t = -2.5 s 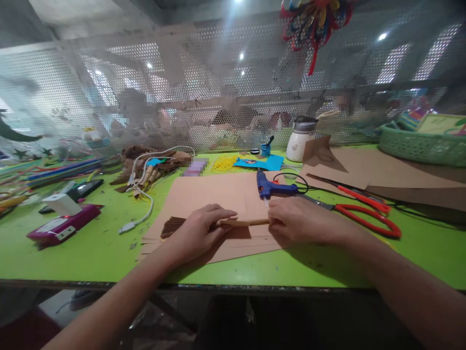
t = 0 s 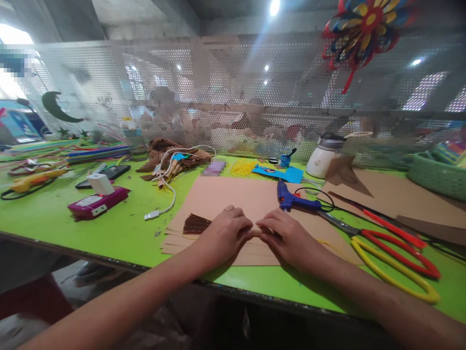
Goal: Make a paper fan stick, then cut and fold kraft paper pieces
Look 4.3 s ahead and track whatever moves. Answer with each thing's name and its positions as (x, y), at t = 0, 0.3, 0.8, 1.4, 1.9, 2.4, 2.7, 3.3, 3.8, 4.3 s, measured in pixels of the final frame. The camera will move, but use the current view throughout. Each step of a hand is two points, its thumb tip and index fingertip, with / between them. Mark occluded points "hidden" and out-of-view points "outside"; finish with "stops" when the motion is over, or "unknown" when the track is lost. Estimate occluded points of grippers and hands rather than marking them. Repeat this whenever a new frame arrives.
folded fan with kraft paper wrap and yellow string: (250, 231) (252, 231) (253, 232) (253, 231) (253, 229) (253, 225) (252, 222) (251, 220) (253, 217) (254, 216)
left hand: (259, 232)/(253, 235) (258, 234)/(252, 232) (259, 233)/(254, 232) (261, 233)/(252, 236) (257, 232)/(255, 233) (254, 225)/(251, 227) (248, 225)/(247, 233) (249, 219)/(244, 227) (251, 214)/(245, 219) (252, 214)/(248, 215)
right hand: (262, 234)/(258, 235) (259, 234)/(259, 236) (259, 233)/(263, 236) (260, 233)/(265, 235) (264, 231)/(265, 236) (266, 228)/(266, 235) (264, 226)/(266, 233) (266, 225)/(266, 230) (265, 222)/(264, 222) (266, 221)/(263, 222)

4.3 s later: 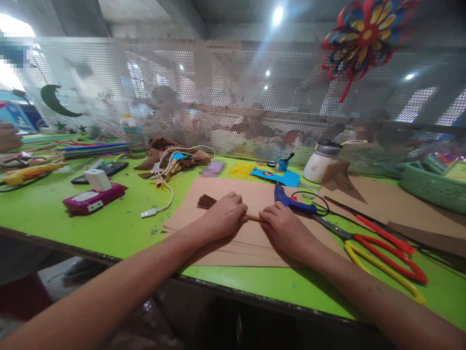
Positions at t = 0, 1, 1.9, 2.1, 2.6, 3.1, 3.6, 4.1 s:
folded fan with kraft paper wrap and yellow string: (250, 217) (247, 222) (251, 218) (253, 214) (264, 179) (270, 177) (267, 193) (275, 196)
left hand: (249, 215)/(245, 216) (250, 223)/(242, 228) (248, 219)/(245, 222) (250, 215)/(248, 216) (264, 192)/(272, 190) (279, 183)/(288, 186) (275, 195)/(279, 203) (286, 202)/(289, 208)
right hand: (263, 222)/(259, 223) (262, 226)/(261, 232) (262, 223)/(263, 226) (265, 219)/(266, 227) (282, 198)/(277, 209) (284, 201)/(272, 204) (290, 199)/(283, 192) (284, 208)/(280, 198)

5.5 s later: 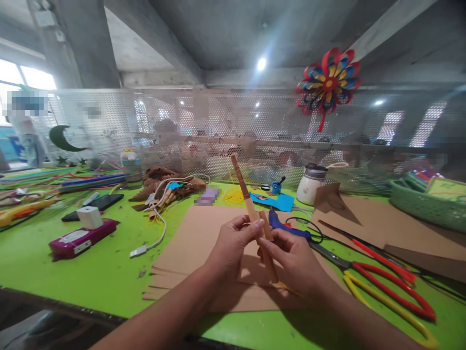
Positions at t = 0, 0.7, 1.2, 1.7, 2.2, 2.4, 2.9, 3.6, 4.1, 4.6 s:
folded fan with kraft paper wrap and yellow string: (254, 216) (261, 214) (261, 219) (260, 219) (243, 204) (238, 204) (235, 204) (227, 197) (239, 212) (248, 221)
blue hot glue gun: (277, 224) (277, 224) (277, 224) (277, 224) (277, 224) (277, 224) (277, 224) (276, 228) (307, 201) (298, 210)
left hand: (264, 223)/(266, 221) (267, 230)/(278, 225) (267, 230)/(275, 226) (267, 230)/(275, 230) (252, 215)/(252, 215) (246, 211)/(246, 211) (239, 207)/(239, 210) (230, 203)/(230, 204) (243, 214)/(241, 221) (250, 221)/(248, 226)
right hand: (259, 240)/(261, 247) (269, 242)/(264, 247) (270, 246)/(261, 247) (268, 243)/(259, 245) (292, 210)/(289, 214) (306, 257)/(292, 251) (284, 260)/(282, 266) (291, 237)/(280, 230) (316, 210)/(299, 215) (306, 216)/(296, 229)

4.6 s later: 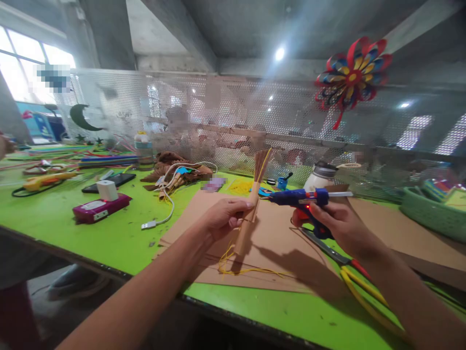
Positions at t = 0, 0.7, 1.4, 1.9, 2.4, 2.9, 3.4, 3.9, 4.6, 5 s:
blue hot glue gun: (302, 201) (301, 201) (299, 202) (299, 202) (300, 205) (301, 202) (300, 202) (295, 206) (292, 205) (297, 201)
right hand: (309, 208)/(298, 220) (307, 207)/(299, 221) (306, 209)/(300, 222) (306, 209)/(300, 223) (306, 212)/(302, 228) (307, 209)/(302, 224) (306, 209)/(302, 222) (301, 215)/(299, 228) (297, 214)/(293, 224) (300, 210)/(295, 219)

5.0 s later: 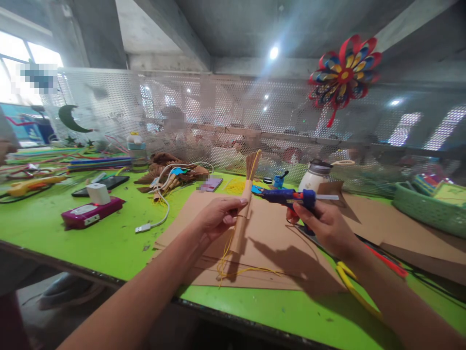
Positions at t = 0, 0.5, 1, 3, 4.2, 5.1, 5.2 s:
blue hot glue gun: (293, 199) (294, 199) (295, 199) (292, 205) (289, 215) stops
right hand: (295, 208)/(291, 217) (298, 206)/(295, 220) (298, 207)/(293, 220) (297, 211)/(296, 227) (295, 224)/(294, 234) (295, 220)/(295, 232) (297, 221)/(296, 233)

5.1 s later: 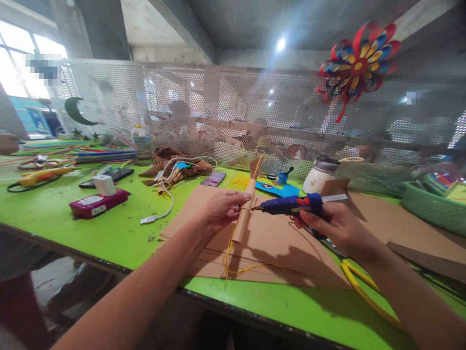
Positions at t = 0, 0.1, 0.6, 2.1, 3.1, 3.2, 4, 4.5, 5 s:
folded fan with kraft paper wrap and yellow string: (247, 202) (247, 202) (248, 203) (249, 201) (249, 200) (249, 199) (243, 184) (246, 187) (247, 189)
blue hot glue gun: (295, 207) (295, 207) (295, 203) (297, 204) (299, 193) (297, 196) (268, 207) stops
left hand: (254, 199)/(251, 203) (254, 199)/(250, 204) (256, 200)/(253, 204) (254, 198)/(253, 202) (256, 198)/(255, 199) (256, 199)/(254, 198) (251, 194)/(247, 191) (256, 199)/(254, 193) (257, 201)/(257, 197)
right hand: (301, 216)/(300, 228) (303, 216)/(301, 228) (301, 211)/(297, 222) (304, 209)/(298, 222) (299, 201)/(296, 210) (291, 205)/(291, 209) (245, 206)/(247, 202) (251, 207)/(250, 210) (254, 210)/(251, 209)

